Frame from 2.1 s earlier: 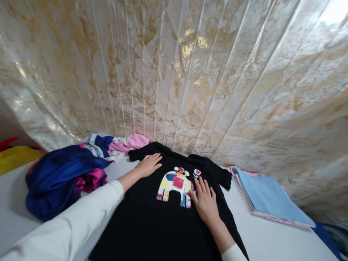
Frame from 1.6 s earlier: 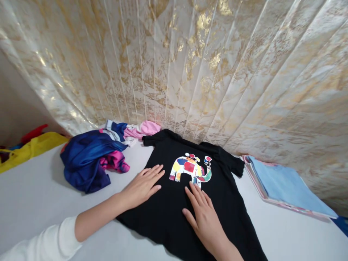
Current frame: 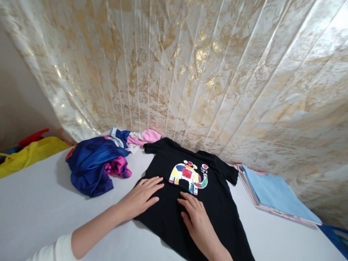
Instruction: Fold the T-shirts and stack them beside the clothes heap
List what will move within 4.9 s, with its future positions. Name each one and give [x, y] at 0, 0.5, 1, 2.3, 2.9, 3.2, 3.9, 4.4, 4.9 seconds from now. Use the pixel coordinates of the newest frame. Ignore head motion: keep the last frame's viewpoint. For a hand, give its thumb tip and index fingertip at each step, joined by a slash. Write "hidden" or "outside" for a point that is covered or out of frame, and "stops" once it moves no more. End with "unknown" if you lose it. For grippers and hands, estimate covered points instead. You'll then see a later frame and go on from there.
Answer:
black T-shirt with colorful elephant print: [183, 192] [183, 192] [183, 191] [182, 192] [182, 192] [182, 190] [182, 187] [179, 183] [185, 185]
left hand: [158, 196]/[166, 185] [162, 219]/[162, 218] [120, 153]/[119, 161] [137, 209]/[134, 214] [127, 197]/[135, 194] [121, 202]/[135, 193] [149, 215]/[157, 186] [149, 204]/[154, 180] [160, 192]/[165, 177]
right hand: [185, 212]/[176, 201] [182, 215]/[173, 211] [174, 238]/[169, 227] [177, 241]/[170, 234] [178, 220]/[170, 209] [180, 199]/[176, 186] [162, 166]/[155, 161] [160, 157]/[159, 150] [188, 197]/[186, 184]

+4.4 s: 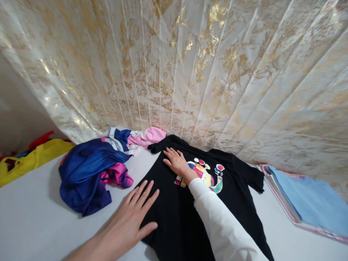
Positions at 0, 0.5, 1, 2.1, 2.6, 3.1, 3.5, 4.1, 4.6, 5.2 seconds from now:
black T-shirt with colorful elephant print: [190, 194] [198, 198] [197, 198] [194, 193] [193, 193] [195, 191] [194, 194] [195, 197] stops
left hand: [154, 223]/[160, 192] [167, 209]/[173, 188] [166, 205]/[170, 183] [188, 176]/[185, 177] [189, 177]/[188, 179] [191, 178]/[191, 180] [191, 211]/[194, 211] outside/[197, 245] [189, 249]/[187, 250] [179, 244]/[193, 253]
right hand: [165, 160]/[165, 152] [204, 214]/[200, 195] [211, 217]/[206, 199] [220, 188]/[219, 191] [212, 186]/[213, 189] [211, 174]/[210, 179] [221, 237]/[216, 228] [232, 250]/[226, 237] outside outside

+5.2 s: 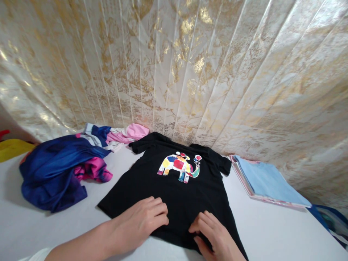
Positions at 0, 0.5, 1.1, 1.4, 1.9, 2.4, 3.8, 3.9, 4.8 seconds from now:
left hand: [155, 223]/[167, 227] [154, 227]/[160, 232] [149, 210]/[158, 216] [141, 219]/[156, 222] [121, 217]/[145, 216] [133, 215]/[142, 222] [171, 257]/[182, 225] [171, 248]/[182, 219] [167, 207]/[180, 196]
right hand: [202, 234]/[192, 237] [198, 242]/[193, 246] [195, 235]/[195, 238] [186, 226]/[184, 228] [173, 216]/[171, 219] [172, 218]/[168, 220] [193, 203]/[185, 188] [193, 207]/[184, 192] [210, 209]/[202, 194]

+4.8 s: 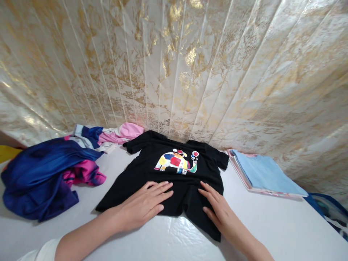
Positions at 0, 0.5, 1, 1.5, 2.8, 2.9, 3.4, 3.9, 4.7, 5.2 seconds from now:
left hand: [164, 207]/[176, 194] [156, 227]/[172, 213] [194, 227]/[192, 224] [187, 193]/[183, 202] [201, 210]/[206, 202] [207, 210]/[209, 203] [220, 205]/[219, 203] [209, 226]/[213, 224] [198, 219]/[200, 214] [139, 197]/[145, 198]
right hand: [208, 205]/[200, 191] [223, 246]/[208, 237] [215, 206]/[208, 198] [229, 213]/[219, 199] [219, 199]/[212, 197] [219, 199]/[212, 197] [224, 213]/[223, 200] [237, 219]/[240, 220] [209, 205]/[205, 209] [219, 178]/[215, 181]

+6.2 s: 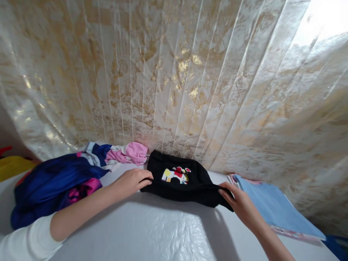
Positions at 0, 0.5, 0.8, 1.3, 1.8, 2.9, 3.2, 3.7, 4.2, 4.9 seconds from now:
black T-shirt with colorful elephant print: [178, 186] [171, 211] [172, 206] [171, 207] [171, 204] [171, 199] [172, 199] [172, 197] [171, 198] [168, 210]
left hand: [150, 181]/[152, 184] [140, 246]/[144, 247] [149, 228]/[160, 213] [147, 217]/[155, 204] [149, 201]/[148, 205] [169, 182]/[169, 185] [169, 183]/[169, 186] [168, 183]/[168, 186] [168, 186]/[170, 188] [156, 238]/[166, 225]
right hand: [218, 192]/[218, 194] [212, 260]/outside [181, 216]/[176, 201] [181, 214]/[175, 200] [194, 200]/[191, 192] [179, 192]/[178, 189] [181, 183]/[181, 187] [182, 181]/[181, 185] [183, 189]/[180, 187] [216, 248]/[207, 232]

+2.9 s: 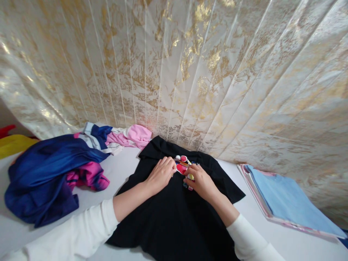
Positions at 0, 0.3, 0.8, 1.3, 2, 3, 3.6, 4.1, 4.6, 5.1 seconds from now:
black T-shirt with colorful elephant print: [177, 187] [178, 187] [178, 184] [178, 186] [175, 199] stops
left hand: [175, 169]/[175, 173] [175, 170]/[175, 173] [173, 170]/[174, 173] [174, 174]/[176, 175] [161, 227]/[172, 215] outside outside [159, 243]/[166, 250] [147, 256]/outside outside
right hand: [186, 179]/[185, 177] [189, 171]/[189, 175] [189, 169]/[188, 173] [191, 177]/[187, 174] [225, 240]/[215, 223] outside outside outside/[195, 258] outside outside

